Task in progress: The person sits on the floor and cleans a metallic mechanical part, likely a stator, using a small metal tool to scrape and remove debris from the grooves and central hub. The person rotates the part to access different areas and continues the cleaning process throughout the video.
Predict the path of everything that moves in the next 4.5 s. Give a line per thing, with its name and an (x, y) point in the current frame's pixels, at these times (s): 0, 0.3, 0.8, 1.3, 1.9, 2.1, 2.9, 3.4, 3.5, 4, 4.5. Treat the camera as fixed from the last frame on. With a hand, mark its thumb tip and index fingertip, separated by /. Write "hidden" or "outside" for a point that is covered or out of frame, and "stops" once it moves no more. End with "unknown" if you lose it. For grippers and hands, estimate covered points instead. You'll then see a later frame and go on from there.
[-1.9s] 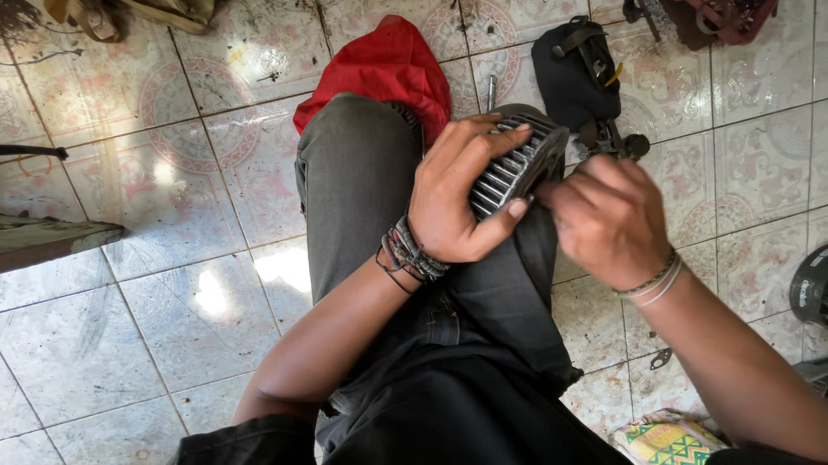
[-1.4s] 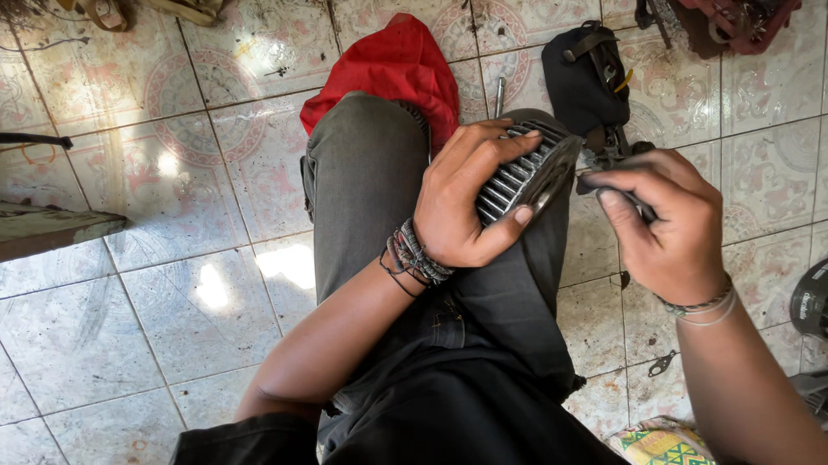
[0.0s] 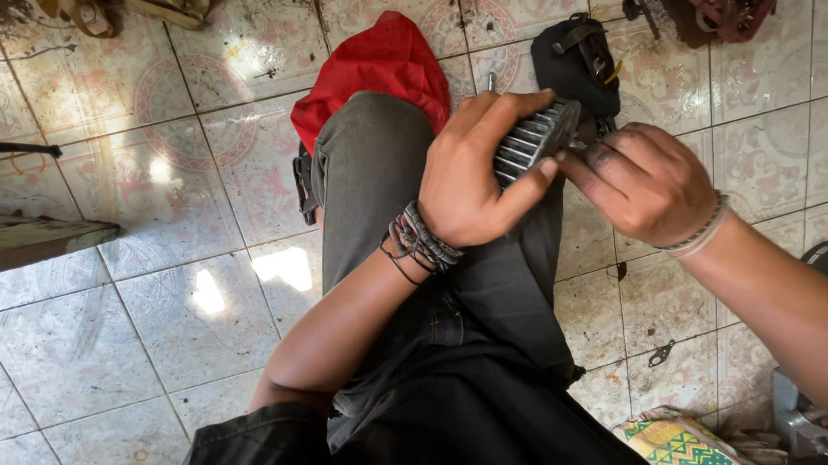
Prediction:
round finned metal cylinder head: (533, 145) (538, 151) (543, 149) (542, 146) (531, 136) (524, 132) (524, 141) (468, 120) (433, 107) (383, 132) (391, 133)
small dark piece of sandpaper: (576, 146) (578, 150) (584, 147) (580, 143) (571, 142) (583, 121) (636, 199) (750, 56) (635, 41) hidden hidden
left hand: (551, 163)/(548, 101) (550, 160)/(551, 98) (562, 169)/(561, 105) (561, 161)/(562, 96) (525, 93)/(534, 58) (511, 78)/(522, 56) (516, 84)/(526, 53) (399, 99)/(427, 83) (369, 97)/(390, 84) (331, 128)/(332, 118) (337, 130)/(336, 121)
right hand: (572, 160)/(561, 152) (567, 164)/(546, 158) (565, 165)/(565, 170) (565, 151)/(570, 162) (581, 134)/(564, 131) (553, 129)/(544, 118) (634, 193)/(632, 175) (769, 37)/(753, 9) outside (444, 123)/(447, 112) (423, 164)/(435, 168)

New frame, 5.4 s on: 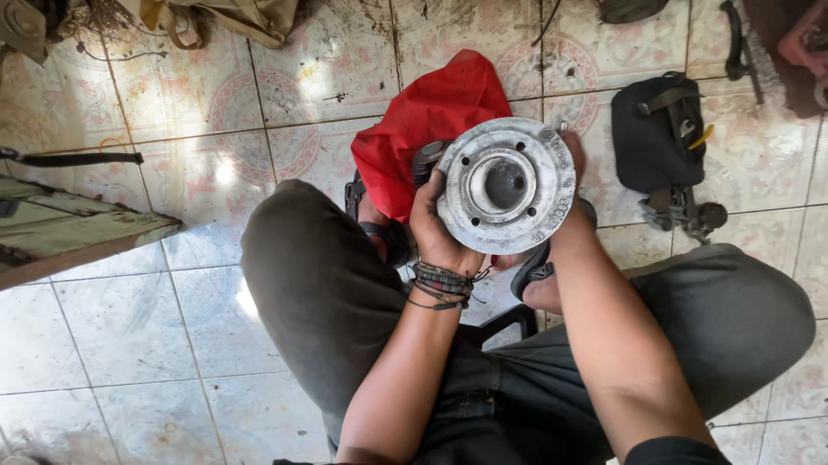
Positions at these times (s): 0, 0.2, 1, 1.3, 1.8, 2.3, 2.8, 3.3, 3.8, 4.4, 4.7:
round finned metal cylinder head: (505, 185) (549, 216) (613, 316) (590, 310) (595, 308) (587, 303) (586, 299) (585, 300) (590, 301) (590, 298) (587, 294)
long thin metal scraper rod: (625, 145) (676, 110) (752, 414) (750, 411) (766, 398) (700, 389) (685, 391) (681, 395) (678, 409) (673, 407) (663, 391)
left hand: (444, 173)/(457, 156) (479, 201)/(495, 167) (550, 285)/(574, 243) (533, 260)/(551, 234) (540, 255)/(565, 228) (532, 252)/(555, 224) (529, 250)/(555, 222) (527, 253)/(552, 223) (529, 254)/(553, 225) (528, 253)/(552, 223) (522, 248)/(547, 219)
right hand: (586, 99)/(585, 88) (678, 92)/(678, 79) (661, 376)/(630, 348) (653, 381)/(608, 354) (679, 371)/(629, 347) (626, 362)/(591, 323) (621, 357)/(587, 317) (614, 363)/(583, 319) (617, 380)/(584, 324) (618, 368)/(584, 315) (616, 361)/(581, 305)

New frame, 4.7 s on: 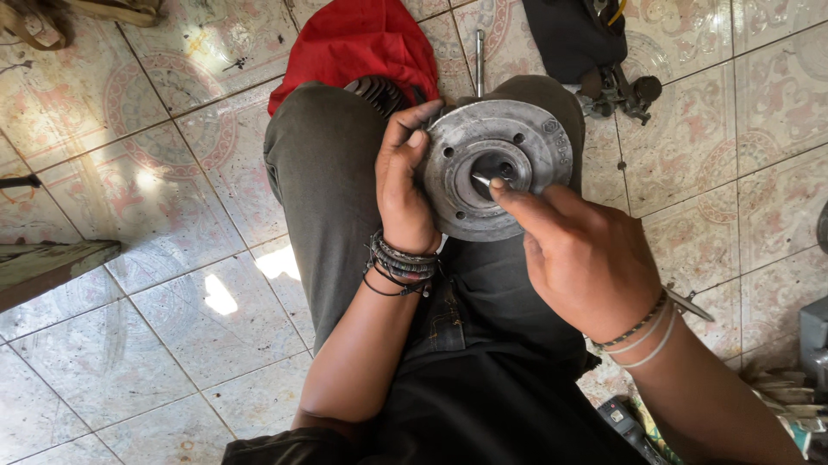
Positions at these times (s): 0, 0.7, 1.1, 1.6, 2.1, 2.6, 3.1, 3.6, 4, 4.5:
long thin metal scraper rod: (593, 248) (623, 257) (605, 239) (597, 240) (613, 245) (620, 248) (611, 248) (597, 241) (608, 246) (614, 253)
right hand: (541, 230)/(495, 185) (548, 240)/(503, 207) (540, 220)/(492, 188) (528, 219)/(486, 188) (538, 226)/(494, 198) (538, 229)/(497, 204) (537, 225)/(494, 199) (526, 216)/(486, 182) (531, 225)/(490, 193) (534, 234)/(494, 194)

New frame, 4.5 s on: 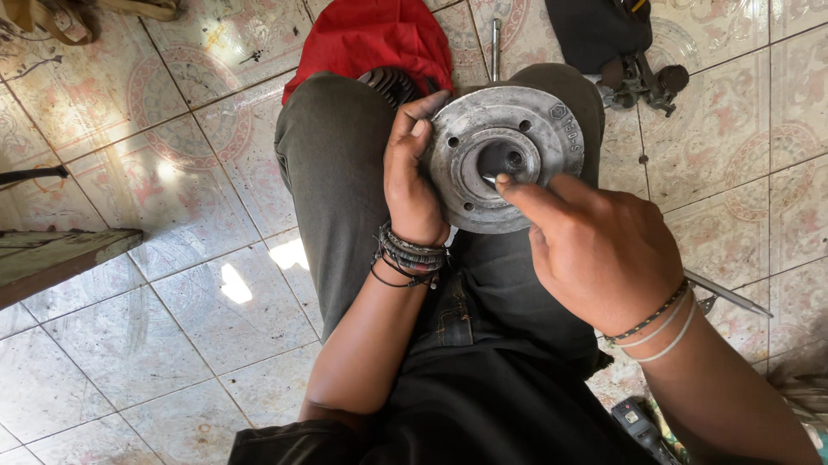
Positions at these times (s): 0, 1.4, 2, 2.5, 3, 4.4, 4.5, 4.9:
long thin metal scraper rod: (627, 247) (615, 245) (622, 253) (613, 244) (601, 236) (623, 232) stops
right hand: (544, 226)/(503, 185) (540, 219)/(497, 179) (545, 230)/(501, 187) (536, 216)/(495, 179) (529, 207)/(493, 167) (537, 204)/(498, 171) (535, 198)/(495, 161) (534, 201)/(495, 170)

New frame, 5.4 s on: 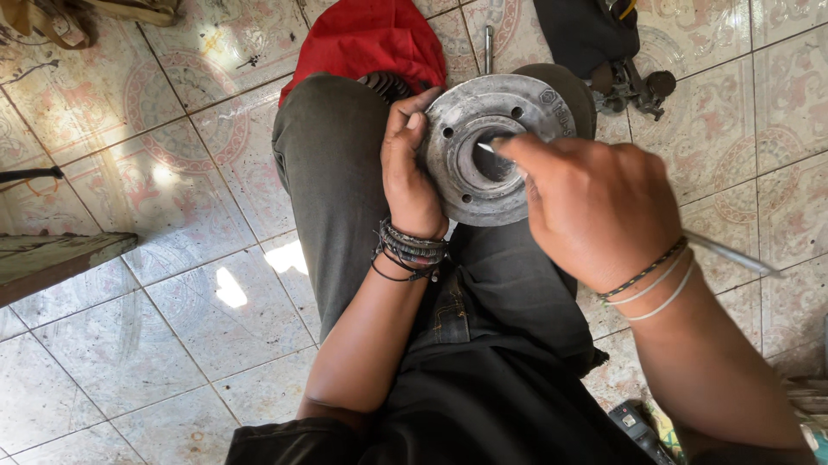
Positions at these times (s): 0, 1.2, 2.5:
round finned metal cylinder head: (498, 150) (489, 126) (488, 123)
long thin metal scraper rod: (630, 209) (654, 64) (642, 53)
left hand: (416, 123)/(439, 96) (407, 105)/(438, 75) (409, 99)/(441, 72)
right hand: (542, 180)/(505, 149) (543, 85)/(553, 83) (541, 78)/(547, 80)

